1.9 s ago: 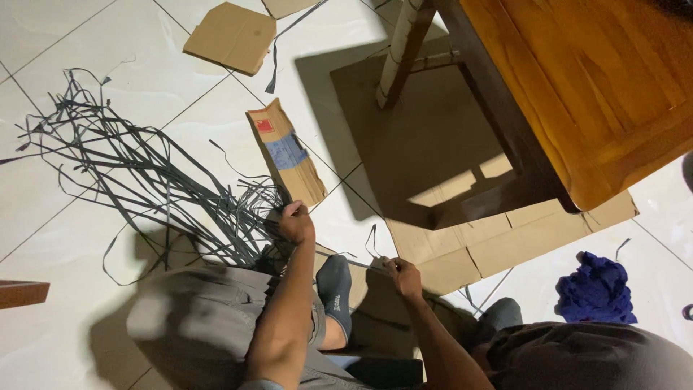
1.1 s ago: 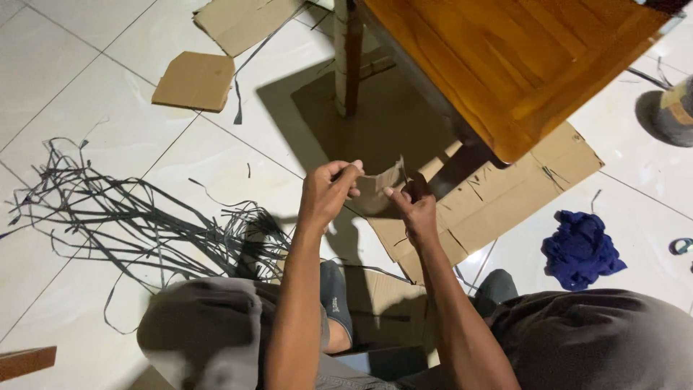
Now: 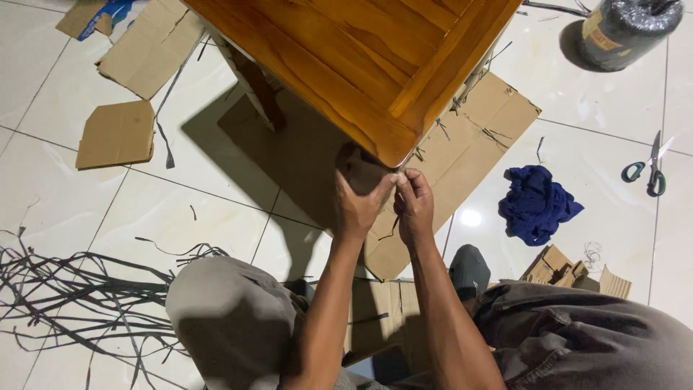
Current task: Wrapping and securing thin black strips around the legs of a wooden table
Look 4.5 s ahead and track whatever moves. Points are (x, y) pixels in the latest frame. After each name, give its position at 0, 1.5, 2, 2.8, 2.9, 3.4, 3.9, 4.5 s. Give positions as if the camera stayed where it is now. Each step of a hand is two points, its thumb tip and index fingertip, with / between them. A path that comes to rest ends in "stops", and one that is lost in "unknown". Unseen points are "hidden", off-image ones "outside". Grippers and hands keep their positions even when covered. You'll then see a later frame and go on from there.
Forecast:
thin black strip: hidden (427, 217) (404, 174) (392, 184) (392, 186) (390, 183) (389, 182) (342, 179)
left hand: (396, 181)/(349, 160) (402, 170)/(385, 165) (397, 173)/(386, 172) (370, 179)/(376, 172) (375, 179)/(359, 161) (363, 169)/(353, 158) (355, 142)/(361, 140) (345, 189)/(345, 182)
right hand: (400, 176)/(400, 176) (501, 191)/(501, 188) (407, 164)/(406, 161) (374, 187)/(383, 170) (372, 188)/(381, 173) (369, 183)/(381, 171) (371, 184)/(384, 171) (373, 182)/(386, 173)

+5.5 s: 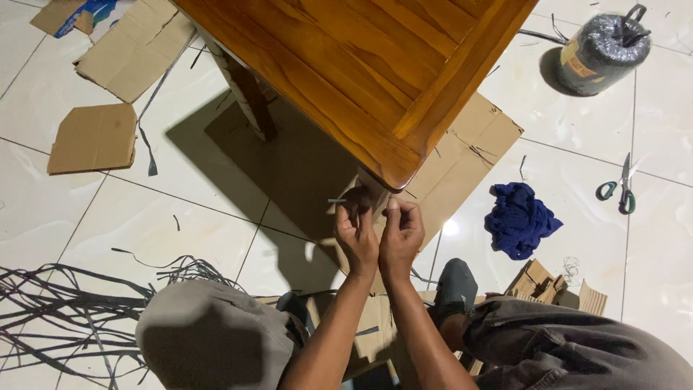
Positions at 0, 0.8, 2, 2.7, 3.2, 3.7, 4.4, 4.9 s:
thin black strip: (363, 202) (379, 203) (370, 204) (370, 201) (370, 198) (375, 197) stops
left hand: (374, 198)/(371, 199) (379, 206)/(378, 212) (368, 213)/(370, 213) (369, 213)/(350, 229) (369, 200)/(364, 209) (353, 211)/(350, 208) (367, 199)/(370, 197) (383, 209)/(380, 199)
right hand: (393, 201)/(388, 205) (380, 213)/(374, 214) (372, 203)/(375, 207) (376, 200)/(374, 206) (374, 207)/(374, 201) (380, 200)/(379, 205) stops

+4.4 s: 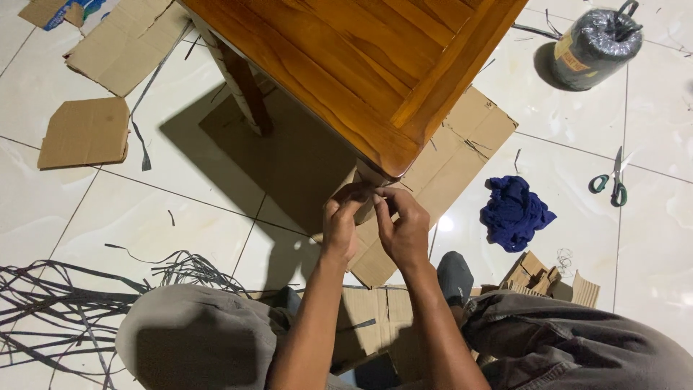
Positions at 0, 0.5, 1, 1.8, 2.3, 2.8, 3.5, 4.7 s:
left hand: (366, 196)/(370, 193) (383, 206)/(380, 195) (376, 200)/(375, 204) (369, 206)/(367, 220) (367, 206)/(372, 203) (359, 199)/(365, 206) (368, 201)/(362, 215) (367, 198)/(360, 201)
right hand: (378, 196)/(377, 196) (379, 200)/(375, 199) (385, 206)/(385, 195) (395, 198)/(395, 197) (397, 200)/(386, 196) (389, 190)/(385, 183) (385, 194)/(384, 184) (382, 194)/(378, 191)

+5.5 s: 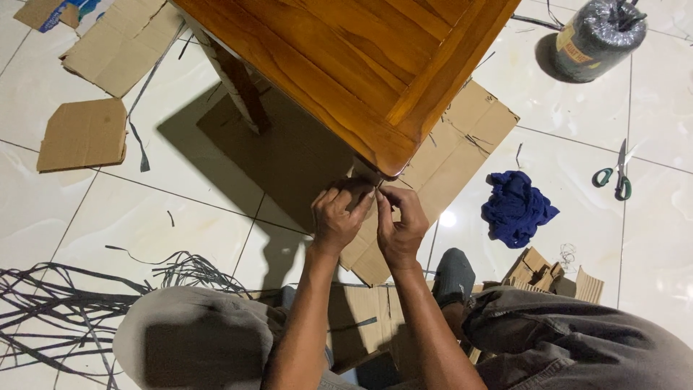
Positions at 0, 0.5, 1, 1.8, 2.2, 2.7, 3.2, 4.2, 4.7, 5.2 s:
left hand: (370, 195)/(351, 209) (372, 193)/(352, 210) (370, 194)/(348, 209) (363, 195)/(344, 211) (368, 193)/(348, 207) (364, 187)/(353, 190) (367, 190)/(355, 192) (380, 196)/(363, 179) (358, 210)/(349, 209) (299, 231)/(297, 232)
right hand: (380, 190)/(381, 190) (379, 192)/(382, 193) (377, 192)/(375, 189) (377, 195)/(374, 190) (376, 195)/(374, 189) (390, 191)/(392, 184) (388, 193)/(387, 194) (374, 207)/(374, 211) (359, 216)/(358, 220) (302, 240)/(303, 247)

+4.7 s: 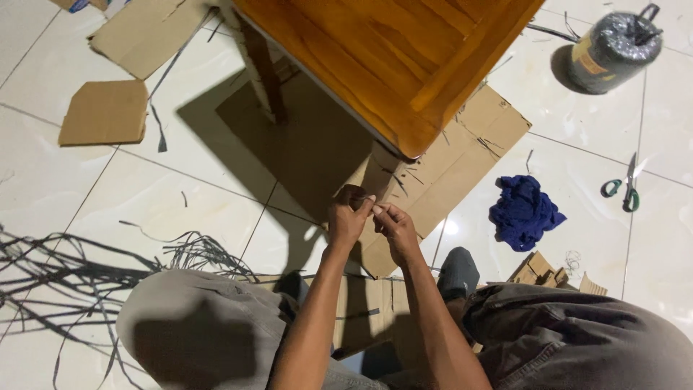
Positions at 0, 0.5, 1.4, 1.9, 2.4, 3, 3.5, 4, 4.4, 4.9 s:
thin black strip: hidden hidden hidden (230, 243) (289, 229) (356, 235) (397, 208) (403, 193) (386, 194) (378, 202)
left hand: (374, 203)/(365, 201) (314, 219)/(312, 220) (253, 269)/(249, 259) (253, 248)/(245, 241) (277, 231)/(273, 227) (360, 255)/(356, 246) (375, 209)/(358, 196) (388, 184)/(368, 173) (374, 186)/(376, 196) (350, 187)/(359, 178)
right hand: (375, 209)/(374, 212) (317, 228)/(317, 235) (290, 263)/(295, 265) (293, 262)/(298, 263) (303, 226)/(298, 228) (355, 209)/(352, 206) (420, 213)/(418, 209) (401, 204)/(400, 201) (389, 197)/(389, 181) (368, 201)/(378, 192)

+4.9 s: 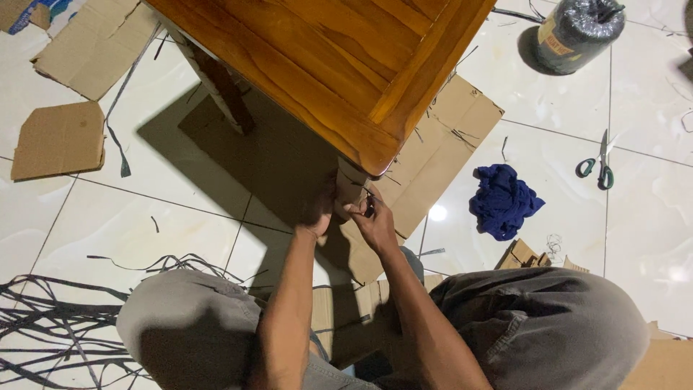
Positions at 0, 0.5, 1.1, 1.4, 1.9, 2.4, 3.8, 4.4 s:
thin black strip: (361, 206) (357, 202) (336, 192) (344, 208) (354, 208) (354, 212) (354, 208) (350, 206)
left hand: (331, 192)/(340, 181) (330, 162)/(330, 162) (315, 200)/(312, 194) (326, 209)/(311, 216) (351, 212)/(351, 211) (357, 213)/(355, 211) (357, 219)/(353, 210) (346, 212)/(336, 209)
right hand: (350, 208)/(360, 197) (349, 203)/(365, 186) (357, 204)/(371, 192) (361, 205)/(375, 190) (370, 208)/(367, 200) (360, 223)/(354, 219) (354, 206)/(356, 206) (353, 210)/(353, 211)

